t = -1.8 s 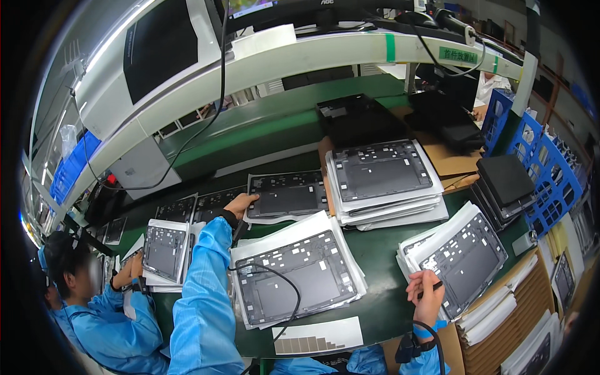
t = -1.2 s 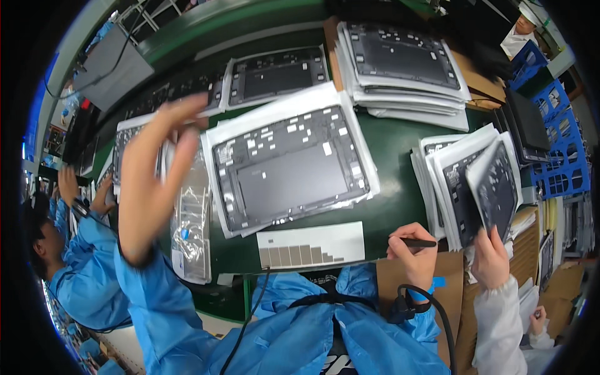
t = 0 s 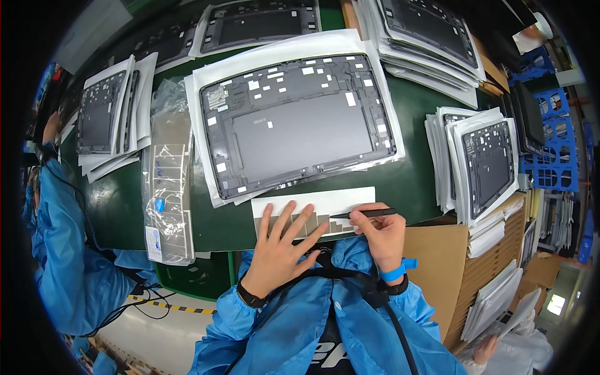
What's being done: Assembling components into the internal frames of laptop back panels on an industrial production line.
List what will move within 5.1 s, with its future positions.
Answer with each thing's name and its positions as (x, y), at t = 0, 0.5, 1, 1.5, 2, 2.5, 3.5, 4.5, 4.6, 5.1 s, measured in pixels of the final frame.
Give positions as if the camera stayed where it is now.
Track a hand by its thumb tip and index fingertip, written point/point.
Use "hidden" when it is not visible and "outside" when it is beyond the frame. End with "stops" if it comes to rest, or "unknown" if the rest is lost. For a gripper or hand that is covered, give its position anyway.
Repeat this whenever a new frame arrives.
black tweezers: (366, 214) (363, 216) (364, 214) (398, 207) (389, 210) (434, 88) (396, 81) (424, 86) (418, 89) (447, 103)
right hand: (354, 213)/(355, 209) (350, 214)/(352, 209) (352, 212)/(352, 209) (386, 205)/(387, 198) (371, 215)/(376, 200) (423, 79)/(417, 83) (386, 71)/(383, 76) (422, 69)/(417, 80) (410, 74)/(407, 84) (435, 93)/(425, 99)

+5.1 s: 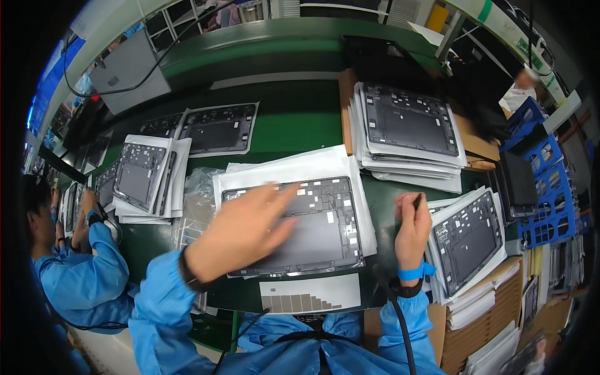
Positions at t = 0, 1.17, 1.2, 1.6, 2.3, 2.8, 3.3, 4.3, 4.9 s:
black tweezers: (416, 202) (365, 194) (365, 194) (373, 194) (401, 278) (355, 295) (350, 293) (347, 293) (355, 291)
gray back panel on foam sheet: (293, 227) (285, 213) (285, 212) (279, 196) (268, 126) (236, 131) stops
left hand: (284, 221)/(292, 186) (226, 205)/(221, 206) (224, 203)/(220, 205) (213, 174)/(215, 169) (226, 116)/(224, 116) (246, 315)/(252, 283) (309, 323)/(318, 301) unknown
right hand: (404, 196)/(397, 201) (353, 191)/(362, 199) (353, 191)/(362, 200) (369, 189)/(371, 194) (396, 273)/(393, 272) (349, 295)/(353, 288) (340, 293)/(344, 287) (337, 292)/(341, 289) (350, 288)/(353, 285)

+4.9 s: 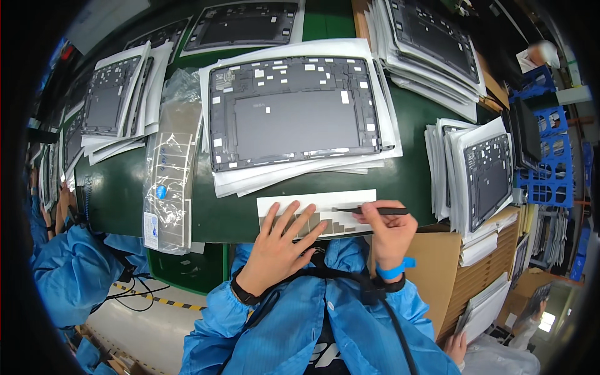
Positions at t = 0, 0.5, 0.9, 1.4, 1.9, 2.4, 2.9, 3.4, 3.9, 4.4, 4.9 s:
black tweezers: (373, 211) (400, 74) (391, 74) (390, 70) (388, 69) (387, 69) (425, 86) (384, 107) (376, 105) (447, 155) (406, 197)
gray back panel on foam sheet: (294, 111) (294, 111) (294, 111) (294, 111) (294, 111) (294, 111) (294, 111) (286, 111) (261, 97) (271, 28) (289, 35)
left hand: (310, 250)/(326, 224) (320, 105)/(341, 79) (323, 93)/(339, 71) (324, 93)/(341, 71) (331, 93)/(351, 72) (330, 94)/(350, 73) (333, 96)/(355, 74) (202, 126)/(192, 114) (174, 105)/(178, 107) (217, 15)/(222, 17) (226, 17)/(225, 11)
right hand: (367, 207)/(370, 203) (394, 67)/(393, 70) (382, 66)/(383, 70) (379, 63)/(381, 67) (378, 60)/(379, 67) (377, 61)/(379, 67) (424, 72)/(418, 80) (375, 104)/(381, 98) (365, 109)/(372, 100) (445, 147)/(429, 146) (393, 201)/(392, 198)

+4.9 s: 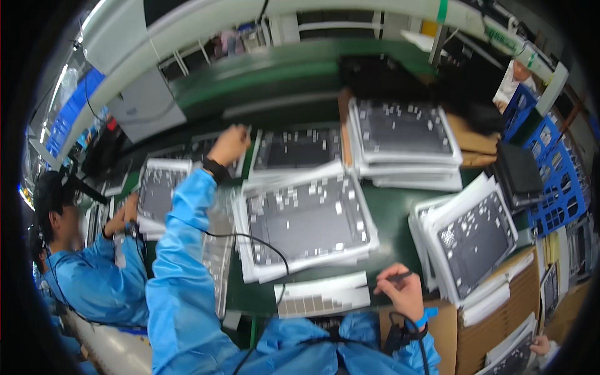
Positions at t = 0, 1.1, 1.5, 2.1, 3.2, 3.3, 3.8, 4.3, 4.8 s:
black tweezers: (396, 277) (400, 279) (351, 316) (356, 292) (354, 292) (352, 292) (352, 293) (354, 293) (398, 186)
gray back panel on foam sheet: (297, 150) (278, 132) (242, 144) stops
left hand: (247, 138)/(245, 132) (265, 152)/(266, 141) (319, 332)/(318, 313) (322, 323)/(323, 302) (330, 331)/(336, 305) (329, 331)/(335, 306) (327, 331)/(333, 306) (327, 331)/(334, 306) (318, 280)/(329, 252)
right hand: (383, 282)/(383, 280) (390, 281)/(392, 274) (346, 321)/(348, 310) (350, 294)/(353, 288) (347, 293)/(352, 288) (344, 293)/(349, 288) (345, 294)/(348, 289) (349, 292)/(351, 288) (391, 183)/(393, 181)

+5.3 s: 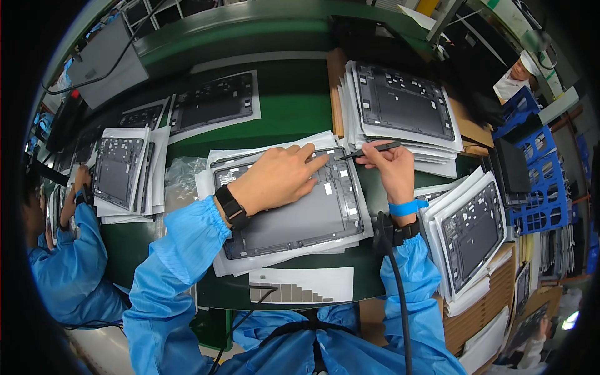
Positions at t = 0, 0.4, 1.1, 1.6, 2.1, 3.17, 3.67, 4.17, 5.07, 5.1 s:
black tweezers: (373, 150) (371, 150) (367, 147) (377, 147) (409, 193) (368, 187) (389, 208) (403, 275) (338, 283) (337, 283)
gray back panel on foam sheet: (289, 203) (289, 203) (289, 203) (289, 203) (289, 203) (282, 199) (225, 118) (263, 99) (221, 142) (221, 142)
left hand: (311, 181)/(322, 158) (313, 179)/(324, 159) (316, 178)/(330, 159) (317, 176)/(331, 158) (318, 177)/(333, 158) (221, 197)/(207, 193) (179, 105)/(180, 106) (224, 91)/(218, 84) (300, 316)/(305, 294) (300, 315)/(305, 293)
right hand: (365, 146)/(367, 145) (363, 147)/(364, 146) (359, 144)/(360, 146) (370, 143)/(371, 144) (395, 188)/(396, 189) (353, 188)/(356, 184) (380, 199)/(375, 203) (416, 258)/(394, 270) (328, 280)/(330, 278) (326, 279)/(328, 278)

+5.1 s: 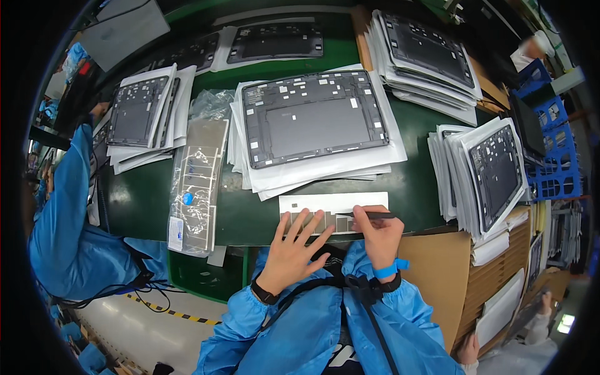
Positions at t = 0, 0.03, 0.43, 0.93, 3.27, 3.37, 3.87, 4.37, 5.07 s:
black tweezers: (369, 216) (368, 215) (364, 212) (364, 213) (392, 95) (392, 95) (390, 93) (389, 93) (423, 121)
left hand: (326, 256)/(333, 229) (325, 256)/(333, 228) (325, 255)/(333, 228) (322, 254)/(333, 228) (341, 113)/(351, 94) (341, 113)/(352, 93) (342, 112)/(355, 94) stops
right hand: (359, 211)/(360, 211) (357, 210)/(358, 210) (353, 208)/(354, 208) (350, 209)/(352, 208) (382, 88)/(381, 93) (382, 88)/(381, 93) (380, 87)/(380, 93) (380, 86)/(380, 92) (411, 118)/(409, 122)

